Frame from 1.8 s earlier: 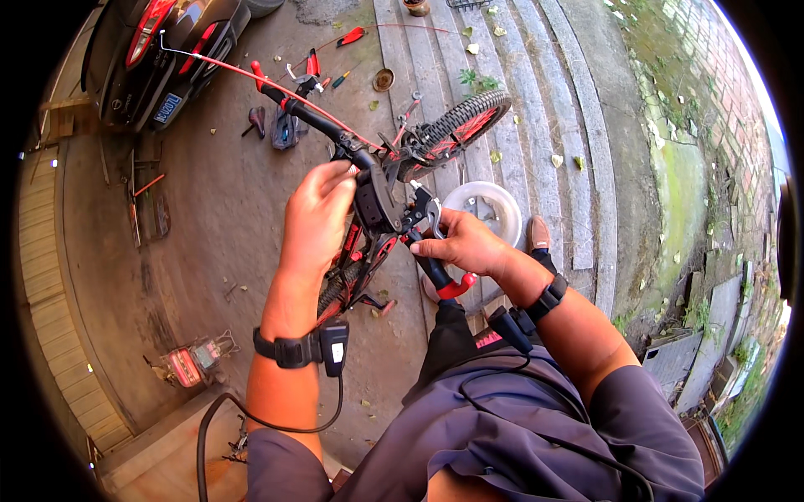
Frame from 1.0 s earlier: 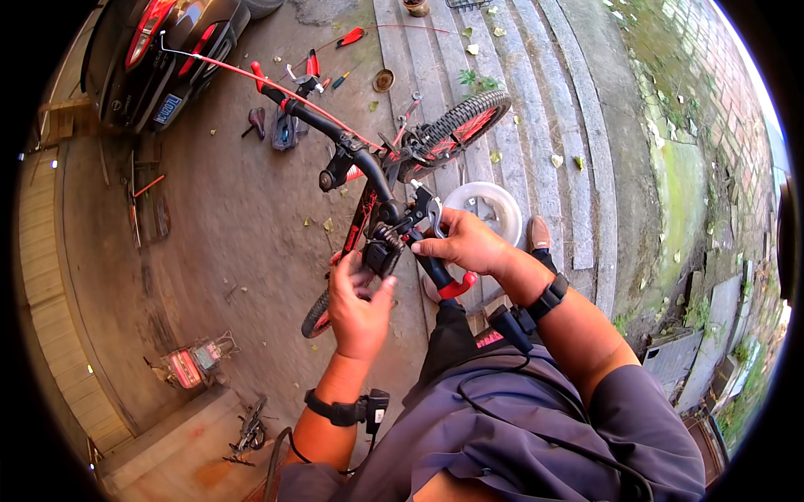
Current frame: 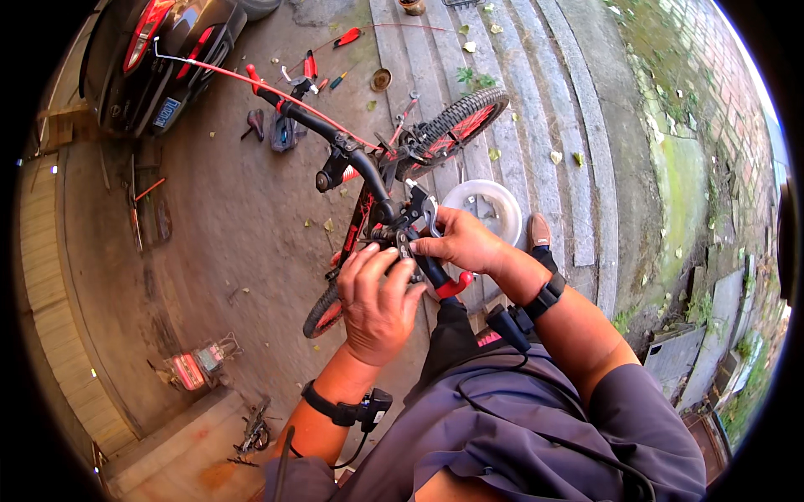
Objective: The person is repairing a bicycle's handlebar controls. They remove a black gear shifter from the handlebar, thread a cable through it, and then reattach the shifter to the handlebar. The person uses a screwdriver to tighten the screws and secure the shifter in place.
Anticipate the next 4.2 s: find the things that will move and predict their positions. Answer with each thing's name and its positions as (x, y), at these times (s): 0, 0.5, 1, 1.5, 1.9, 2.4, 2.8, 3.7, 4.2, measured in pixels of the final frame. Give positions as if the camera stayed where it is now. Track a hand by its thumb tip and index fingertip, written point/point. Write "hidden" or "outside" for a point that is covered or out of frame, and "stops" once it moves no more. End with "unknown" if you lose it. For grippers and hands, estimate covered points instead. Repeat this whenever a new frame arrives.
black folding hex key multi-tool: (400, 261) (367, 229) (411, 197) (409, 251) (406, 253) (394, 250) (379, 254) (377, 270) (390, 275)
red and black bicycle: (382, 173) (380, 175) (382, 151) (380, 174) (379, 177) (380, 177) (383, 172) stops
silver and black brake lever: (422, 206) (421, 206) (433, 221) (424, 208) (423, 207) (423, 208) (423, 209) (419, 211) (411, 220)
left hand: (416, 287)/(410, 262) (355, 241)/(344, 220) (426, 197)/(418, 161) (434, 279)/(438, 269) (410, 274)/(377, 258) (420, 254)/(393, 233) (384, 267)/(371, 223) (376, 251)/(385, 255) (381, 232)/(401, 251)

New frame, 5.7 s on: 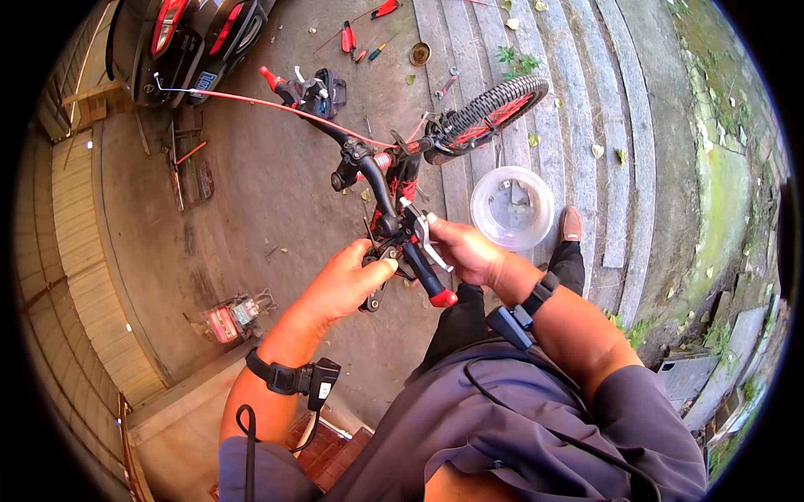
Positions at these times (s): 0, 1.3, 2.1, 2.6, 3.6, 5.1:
left hand: (391, 262)/(390, 258) (378, 277)/(367, 240) (383, 268)/(389, 267) (378, 257)/(398, 273) (377, 280)/(366, 243) (377, 250)/(392, 276)
right hand: (427, 216)/(405, 232) (416, 225)/(398, 252) stops

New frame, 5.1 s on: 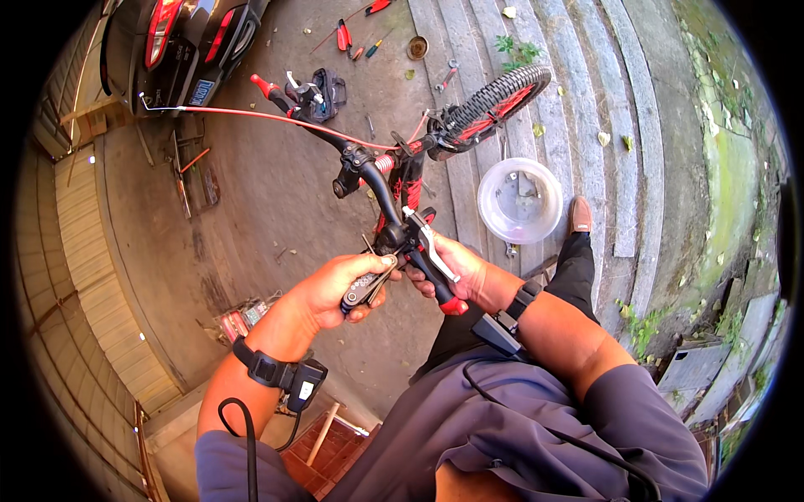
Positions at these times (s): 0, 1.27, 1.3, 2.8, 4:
left hand: (382, 257)/(399, 281) (392, 280)/(388, 277) (393, 278)/(391, 277) (379, 246)/(394, 272) (379, 286)/(371, 263)
right hand: (424, 219)/(407, 261) (418, 222)/(400, 259) (417, 222)/(400, 259) (421, 220)/(393, 252) (419, 221)/(401, 260)

